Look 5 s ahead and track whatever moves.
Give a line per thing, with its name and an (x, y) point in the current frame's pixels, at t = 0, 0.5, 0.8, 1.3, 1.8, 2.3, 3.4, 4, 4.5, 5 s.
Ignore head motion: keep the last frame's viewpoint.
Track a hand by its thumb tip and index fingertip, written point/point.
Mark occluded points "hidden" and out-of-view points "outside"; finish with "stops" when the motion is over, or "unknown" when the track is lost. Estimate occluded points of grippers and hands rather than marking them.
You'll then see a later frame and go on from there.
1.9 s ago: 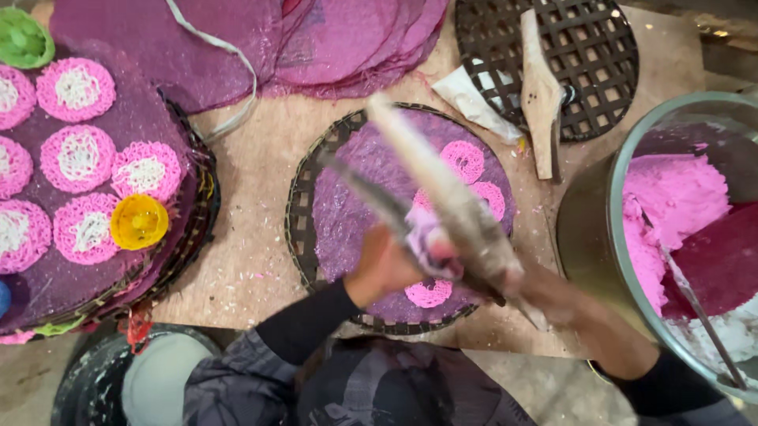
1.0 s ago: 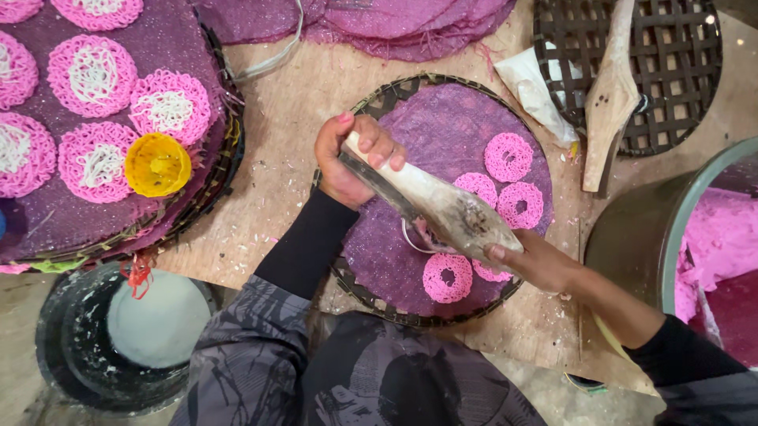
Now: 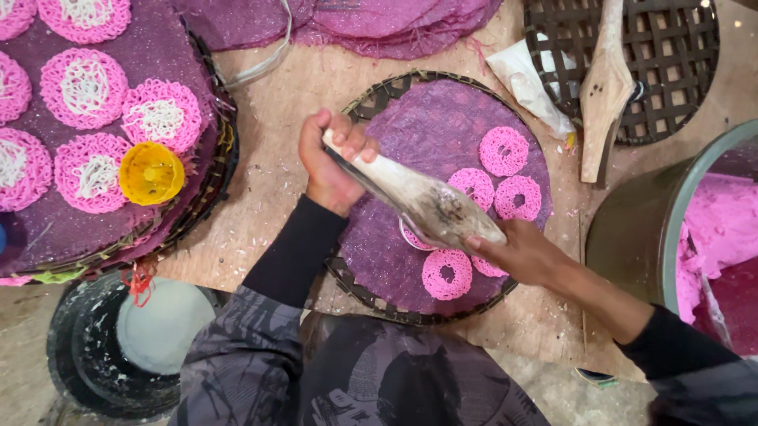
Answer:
wooden press handle with white plunger: (436, 207) (492, 189) (384, 155) (356, 158) (354, 200) (614, 211) (692, 226) (528, 251) (480, 246) (415, 156)
wooden press handle with dough barrel: (420, 221) (462, 206) (365, 191) (340, 195) (342, 164) (512, 247) (494, 275) (431, 208) (381, 150) (334, 241)
white ring mold: (423, 226) (423, 226) (423, 226) (407, 244) (411, 272) stops
long dough knife with wooden handle: (714, 310) (714, 310) (714, 310) (714, 310) (714, 310) (714, 310) (714, 310) (714, 310) (714, 310) (705, 293)
left hand: (324, 114)/(330, 144) (408, 195)/(446, 140) (421, 199)/(399, 152) (390, 192)/(369, 157) (392, 207)/(375, 175) (505, 258)/(505, 239) (517, 309)/(529, 281) (477, 205)/(493, 195) (413, 183)/(415, 161) (362, 190)/(374, 152)
right hand: (469, 241)/(492, 257) (520, 236)/(520, 247) (446, 243)/(451, 201) (413, 280)/(414, 208) (508, 244)/(516, 216) (635, 131)/(657, 74) outside (552, 272)/(555, 242) (652, 262)/(661, 239) (695, 304)/(706, 303)

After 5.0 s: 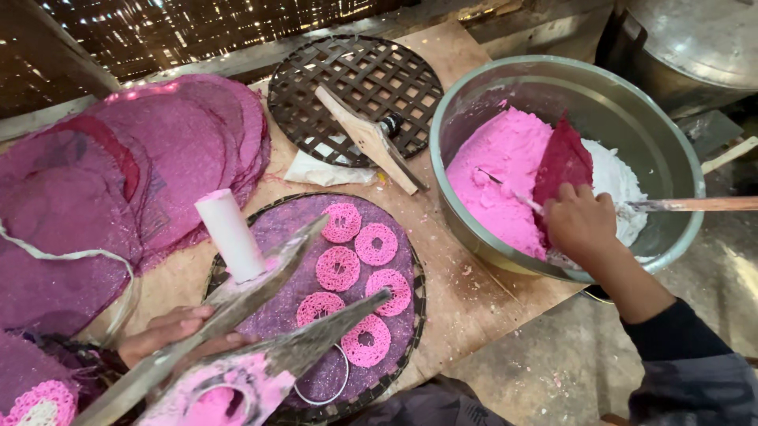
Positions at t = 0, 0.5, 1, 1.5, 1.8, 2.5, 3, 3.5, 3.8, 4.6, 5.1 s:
wooden press handle with white plunger: (249, 290) (284, 250) (321, 227) (256, 219) (251, 223) (232, 239) (206, 223) (353, 318) (436, 258) (333, 322) (318, 340)
wooden press handle with dough barrel: (223, 400) (285, 333) (374, 261) (330, 246) (309, 236) (286, 263) (200, 264) (200, 300) (241, 272) (329, 366) (317, 374)
long dough knife with wooden handle: (542, 211) (556, 218) (531, 259) (426, 284) (407, 250) (394, 263) (501, 220) (549, 213) stops
left hand: (220, 346)/(216, 311) (281, 292)/(247, 274) (366, 244)/(352, 233) (326, 234)/(305, 231) (288, 207)/(255, 213) (275, 238)/(246, 235) (215, 263)/(202, 241) (264, 317)/(257, 291) (289, 265)/(270, 241) (363, 369)/(333, 351) (116, 419)/(176, 375)
right hand: (551, 220)/(559, 213) (529, 218)/(539, 215) (574, 272)/(570, 250) (454, 305)/(437, 273) (439, 275)/(428, 244) (419, 282)/(409, 257) (526, 269)/(521, 253) (406, 262)/(397, 244) (392, 290)/(391, 245) (379, 378)/(354, 305) (378, 307)/(401, 338)

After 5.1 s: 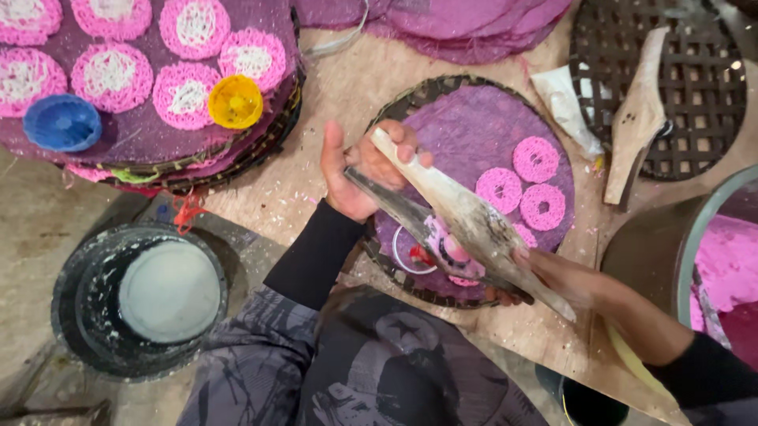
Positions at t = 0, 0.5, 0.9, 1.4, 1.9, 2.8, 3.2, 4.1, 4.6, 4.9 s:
wooden press handle with white plunger: (476, 225) (444, 232) (460, 238) (426, 226) (479, 216) (364, 152) (457, 166) (669, 262) (663, 152) (657, 147)
wooden press handle with dough barrel: (448, 246) (419, 251) (437, 254) (412, 243) (448, 236) (348, 190) (426, 189) (627, 245) (632, 143) (630, 130)
white ring mold: (417, 248) (417, 248) (417, 248) (417, 248) (417, 248) (405, 205) (423, 219) (465, 251) stops
woven tray with purple cloth and pink dough rings: (462, 192) (462, 192) (462, 192) (462, 192) (462, 192) (462, 192) (462, 192) (474, 194) (469, 183) (482, 191)
left hand: (322, 121)/(391, 137) (328, 138)/(344, 173) (352, 149)/(359, 179) (314, 137)/(320, 170) (435, 265)/(456, 197) (397, 194)/(380, 158) (456, 206)/(452, 155) (383, 118)/(371, 119) (363, 171)/(350, 171) (378, 200)/(361, 196)
right hand: (517, 249)/(496, 285) (479, 256)/(486, 267) (493, 256)/(509, 283) (458, 253)/(478, 277) (520, 254)/(508, 275) (403, 230)/(405, 196) (502, 248)/(486, 213) (564, 269)/(572, 266) (577, 188)/(589, 187) (583, 182)/(598, 176)

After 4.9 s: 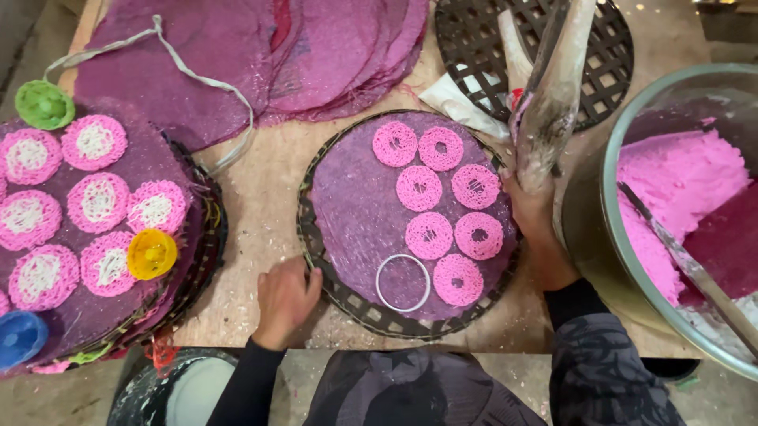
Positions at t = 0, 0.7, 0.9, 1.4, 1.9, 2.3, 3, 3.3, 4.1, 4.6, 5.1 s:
wooden press handle with white plunger: (551, 118) (460, 278) (510, 215) (544, 313) (576, 222) (371, 202) (364, 204) (402, 200) (458, 167) (399, 151) (430, 189)
wooden press handle with dough barrel: (521, 112) (425, 242) (464, 248) (417, 282) (439, 293) (351, 304) (368, 308) (399, 306) (495, 239) (446, 194) (339, 213)
long dough knife with wooden handle: (689, 266) (689, 266) (689, 266) (689, 266) (689, 266) (689, 266) (713, 272) (675, 286) (576, 285) (513, 258) (711, 294)
left hand: (318, 271)/(302, 273) (459, 271)/(457, 231) (453, 249)/(449, 234) (418, 304)/(417, 281) (471, 317)/(473, 286) (328, 244)/(321, 233) (350, 264)/(359, 255) (412, 252)/(384, 233) (504, 202)/(499, 200) (432, 150)/(394, 140) (383, 197)/(381, 151)
right hand: (503, 173)/(514, 163) (540, 213)/(539, 155) (526, 138)/(532, 109) (538, 296)/(568, 287) (742, 208)/(694, 209) (620, 249)/(637, 228) (699, 262)/(699, 248) (668, 285)/(661, 265) (613, 336)/(604, 289) (530, 296)/(536, 278) (726, 308)/(720, 308)

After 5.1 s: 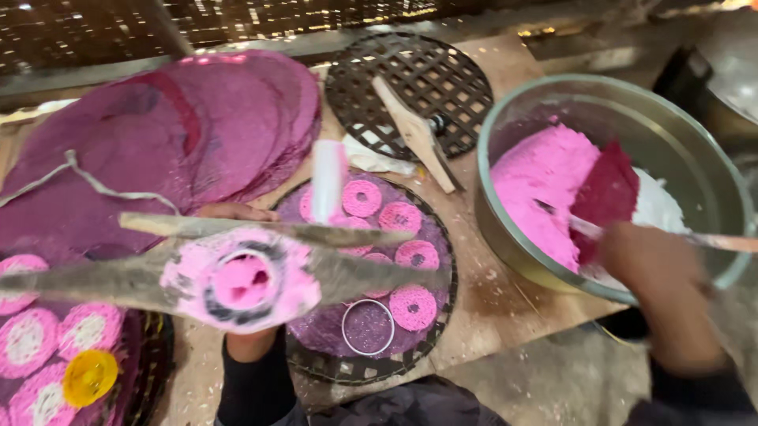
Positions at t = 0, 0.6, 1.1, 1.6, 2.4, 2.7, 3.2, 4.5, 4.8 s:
wooden press handle with white plunger: (320, 231) (391, 292) (437, 245) (407, 266) (372, 299) (382, 300) (357, 297) (276, 282) (268, 286)
wooden press handle with dough barrel: (243, 280) (271, 237) (366, 298) (383, 299) (358, 322) (375, 326) (351, 315) (275, 317) (268, 322)
white ring mold: (368, 327) (368, 327) (368, 327) (368, 327) (368, 327) (368, 327) (368, 327) (360, 324) (337, 313)
long dough knife with wooden handle: (598, 234) (595, 219) stops
left hand: (279, 252)/(266, 214) (299, 233)/(308, 211) (396, 310)/(377, 284) (396, 328)/(383, 278) (239, 273)/(260, 293) (260, 277)/(274, 297) (234, 273)/(248, 298) (310, 297)/(286, 278) (300, 299)/(276, 281)
right hand: (607, 242)/(607, 243) (451, 264)/(414, 268) (442, 301)/(449, 228) (450, 312)/(416, 299) (414, 307)/(422, 311) (425, 308)/(451, 320) (402, 312)/(432, 308) (382, 349)/(357, 295) (363, 333)/(332, 284)

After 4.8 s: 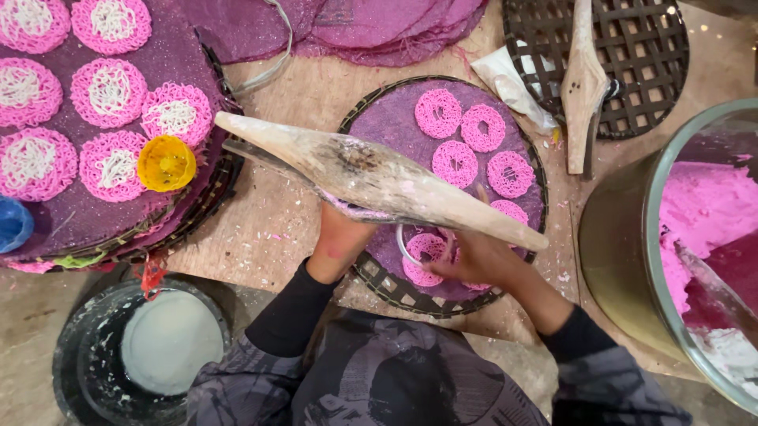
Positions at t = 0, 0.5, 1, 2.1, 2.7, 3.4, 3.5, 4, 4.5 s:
wooden press handle with white plunger: (370, 175) (351, 196) (541, 206) (533, 192) (490, 251) (503, 280) (513, 281) (469, 194) (459, 152)
wooden press handle with dough barrel: (353, 209) (409, 217) (477, 227) (423, 236) (396, 162) (439, 174) (456, 169) (331, 194) (411, 247)
white ring mold: (424, 240) (416, 207) stops
long dough knife with wooden handle: (717, 286) (717, 286) (717, 286) (717, 286) (717, 286) (717, 286) (717, 286) (704, 294) outside
left hand: (395, 205)/(378, 175) (384, 207)/(366, 182) (467, 233)/(466, 218) (482, 240)/(489, 206) (434, 202)/(434, 178) (456, 208)/(462, 201) (461, 214)/(465, 208) (406, 220)/(404, 188) (432, 219)/(439, 171)
right hand: (427, 269)/(424, 207) (495, 181)/(492, 141) (554, 109)/(569, 60) (656, 203)/(643, 207) (518, 264)/(511, 250) (510, 276)/(501, 232) (534, 291)/(513, 244) (679, 252)/(673, 231) outside

